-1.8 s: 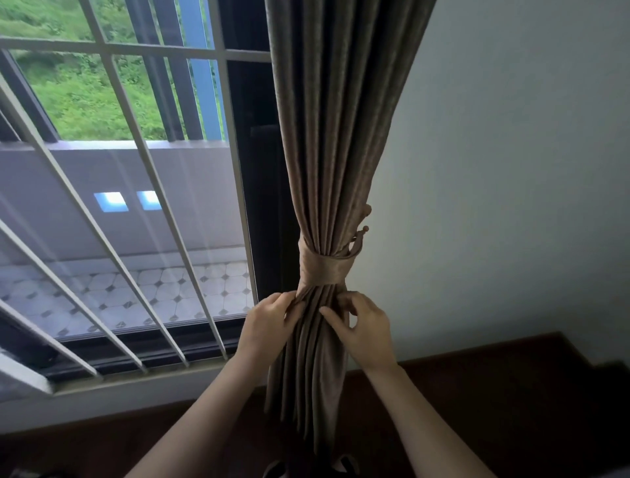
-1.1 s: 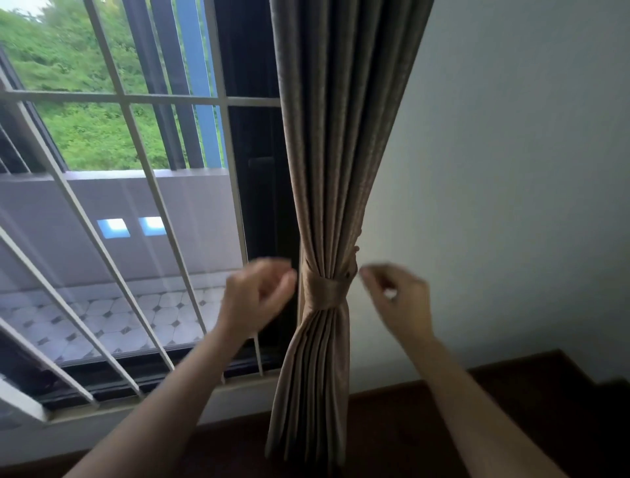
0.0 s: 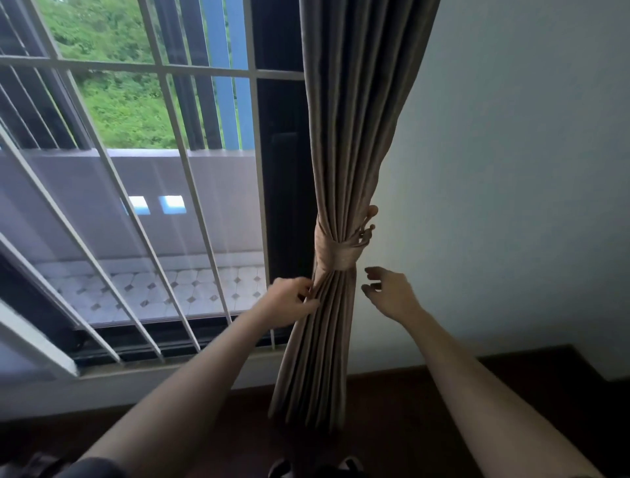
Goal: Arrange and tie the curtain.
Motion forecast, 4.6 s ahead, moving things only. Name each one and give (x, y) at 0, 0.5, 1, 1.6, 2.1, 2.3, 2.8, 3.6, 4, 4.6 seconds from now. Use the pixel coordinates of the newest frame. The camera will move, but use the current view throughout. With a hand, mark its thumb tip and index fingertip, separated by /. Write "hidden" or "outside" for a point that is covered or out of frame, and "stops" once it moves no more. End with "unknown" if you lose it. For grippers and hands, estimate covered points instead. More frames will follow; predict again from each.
brown pleated curtain: (345, 197) (348, 212) (346, 204) hidden hidden hidden hidden hidden hidden hidden
left hand: (318, 297)/(313, 294) (316, 286)/(306, 296) (277, 257)/(267, 259) (8, 265)/outside outside outside outside unknown
right hand: (364, 281)/(365, 268) (360, 290)/(363, 298) (297, 272)/(295, 265) (46, 262)/(56, 232) outside outside outside outside outside outside

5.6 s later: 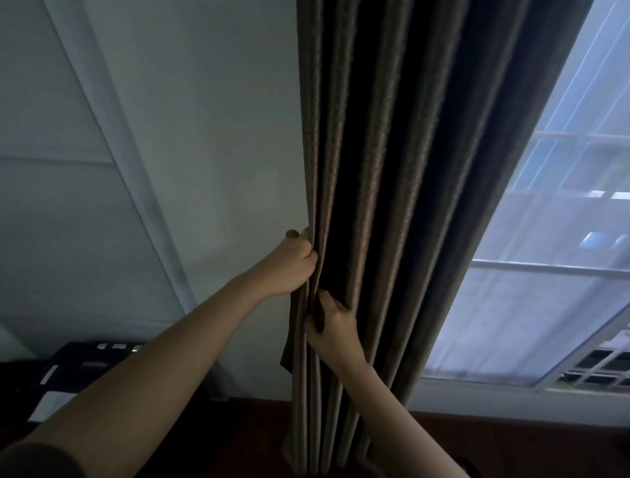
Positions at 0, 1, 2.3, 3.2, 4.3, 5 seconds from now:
brown pleated curtain: (394, 217) (388, 202) (395, 194) (402, 198) (405, 198) (400, 191)
left hand: (311, 247)/(316, 258) (305, 241)/(302, 230) (319, 254)/(318, 253) (363, 270)/(345, 273) (348, 260)/(342, 277) (362, 263)/(356, 261)
right hand: (304, 315)/(308, 293) (323, 298)/(329, 264) (361, 249)/(383, 213) (313, 338)/(322, 286) (352, 317)/(345, 288) (353, 319)/(356, 272)

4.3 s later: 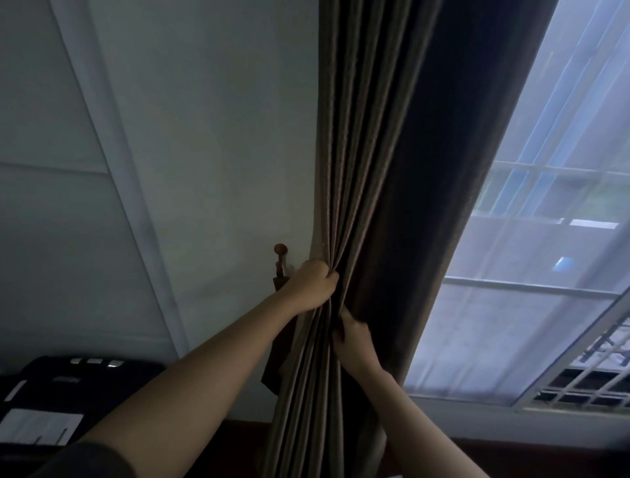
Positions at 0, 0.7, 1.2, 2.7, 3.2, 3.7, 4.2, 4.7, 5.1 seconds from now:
brown pleated curtain: (389, 217) (386, 209) (365, 217) (347, 207) (356, 212) (355, 220) (359, 219) (350, 222) (354, 221)
left hand: (334, 272)/(327, 287) (346, 275)/(340, 273) (338, 271)/(333, 289) (323, 297)/(326, 297) (331, 277)/(337, 256) (332, 269)/(325, 261) (339, 269)/(333, 267) (337, 273)/(336, 274) (358, 286)/(356, 288)
right hand: (336, 329)/(330, 300) (337, 329)/(340, 284) (377, 309)/(372, 285) (357, 246)/(340, 245) (371, 251)/(349, 251) (365, 282)/(359, 271) (368, 290)/(346, 292) (356, 293)/(328, 288) (347, 304)/(326, 299)

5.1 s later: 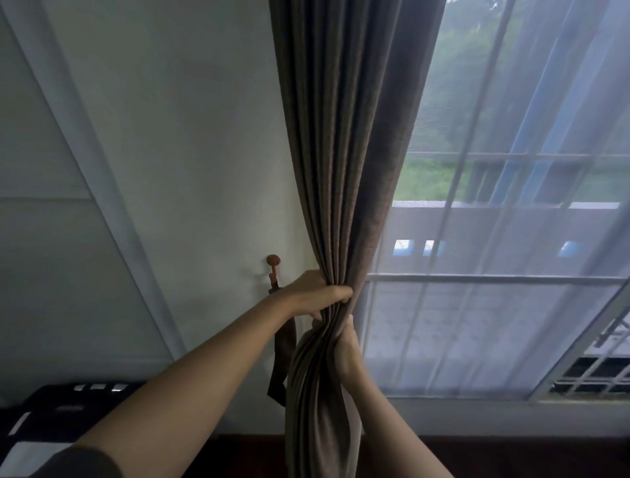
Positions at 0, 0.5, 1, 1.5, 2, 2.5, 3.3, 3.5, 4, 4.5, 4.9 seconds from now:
brown pleated curtain: (343, 227) (350, 232) (284, 228) (205, 218) (229, 229) (314, 210) (338, 206) (345, 208) (336, 219) (345, 217) (349, 211)
brown fabric tieback strap: (282, 350) (282, 350) (279, 336) (277, 326) (298, 331) (383, 295) (375, 301) (363, 315) (341, 303) (340, 297) (338, 284)
left hand: (351, 294)/(349, 296) (373, 277)/(343, 261) (304, 282)/(297, 274) (235, 277)/(230, 261) (256, 273)/(254, 267) (331, 266)/(325, 256) (351, 256)/(330, 240) (357, 255)/(330, 247) (359, 254)/(340, 252) (369, 253)/(352, 255) (371, 258)/(358, 250)
right hand: (343, 312)/(320, 309) (337, 305)/(325, 295) (310, 312)/(292, 311) (273, 301)/(287, 287) (300, 315)/(303, 330) (374, 284)/(383, 297) (360, 285)/(361, 299) (350, 310)/(344, 307) (312, 324)/(317, 306) (335, 299)/(341, 296) (320, 288)/(336, 281)

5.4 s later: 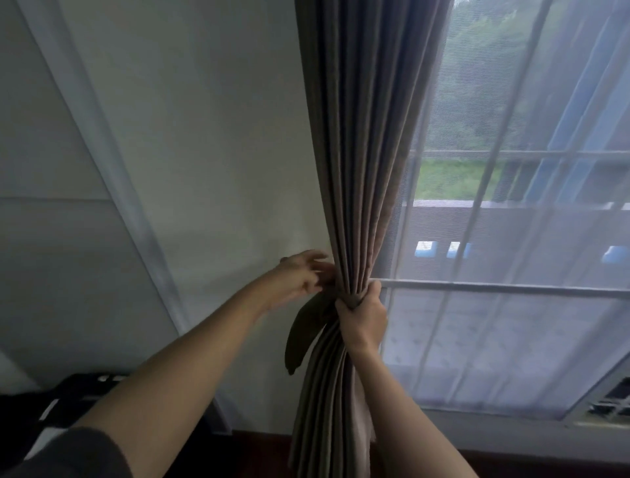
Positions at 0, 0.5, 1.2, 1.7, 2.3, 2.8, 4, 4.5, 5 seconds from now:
brown pleated curtain: (357, 227) (355, 224) (358, 226) (355, 225) (353, 222) (351, 222) (345, 219) (356, 209) (361, 216)
brown fabric tieback strap: (320, 307) (337, 306) (354, 321) (353, 327) (350, 332) (349, 321) (357, 314) (329, 281) (340, 299)
left hand: (319, 293)/(331, 273) (330, 303)/(330, 305) (337, 306)/(344, 309) (341, 304)/(348, 308) (326, 313)/(334, 311) (334, 293)/(336, 293) (376, 321)/(353, 316) (355, 296)/(348, 304) (334, 337)/(320, 346)
right hand: (343, 299)/(360, 293) (340, 312)/(357, 310) (353, 307)/(349, 306) (365, 318)/(356, 318) (351, 306)/(344, 304) (360, 302)/(353, 301) (337, 299)/(334, 282) (334, 284)/(350, 264) (346, 273)/(359, 262)

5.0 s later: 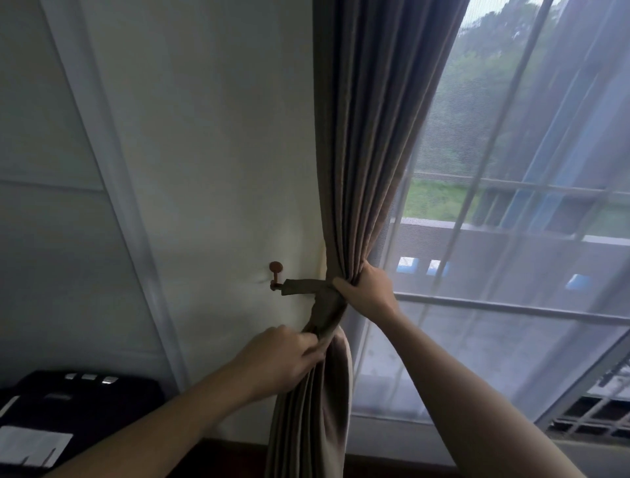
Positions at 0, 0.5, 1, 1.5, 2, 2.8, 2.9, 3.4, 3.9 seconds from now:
brown pleated curtain: (352, 227) (353, 227) (358, 226) (349, 234) (348, 244) (338, 256) (336, 257) (340, 257) (336, 245)
brown fabric tieback strap: (327, 306) (319, 317) (323, 310) (322, 312) (323, 314) (325, 311) stops
left hand: (322, 339)/(307, 348) (278, 314)/(271, 316) (263, 287)/(267, 286) (274, 273)/(269, 276) (276, 276)/(274, 288) (308, 339)/(311, 330) (313, 345)/(309, 349) (341, 368)/(335, 374) (309, 308)/(305, 295)
right hand: (335, 279)/(348, 271) (338, 294)/(341, 282) (336, 292)/(341, 281) (326, 291)/(332, 279) (325, 291)/(333, 279) (340, 337)/(339, 315) (337, 337)/(337, 313) (356, 334)/(349, 330) (348, 310)/(348, 295)

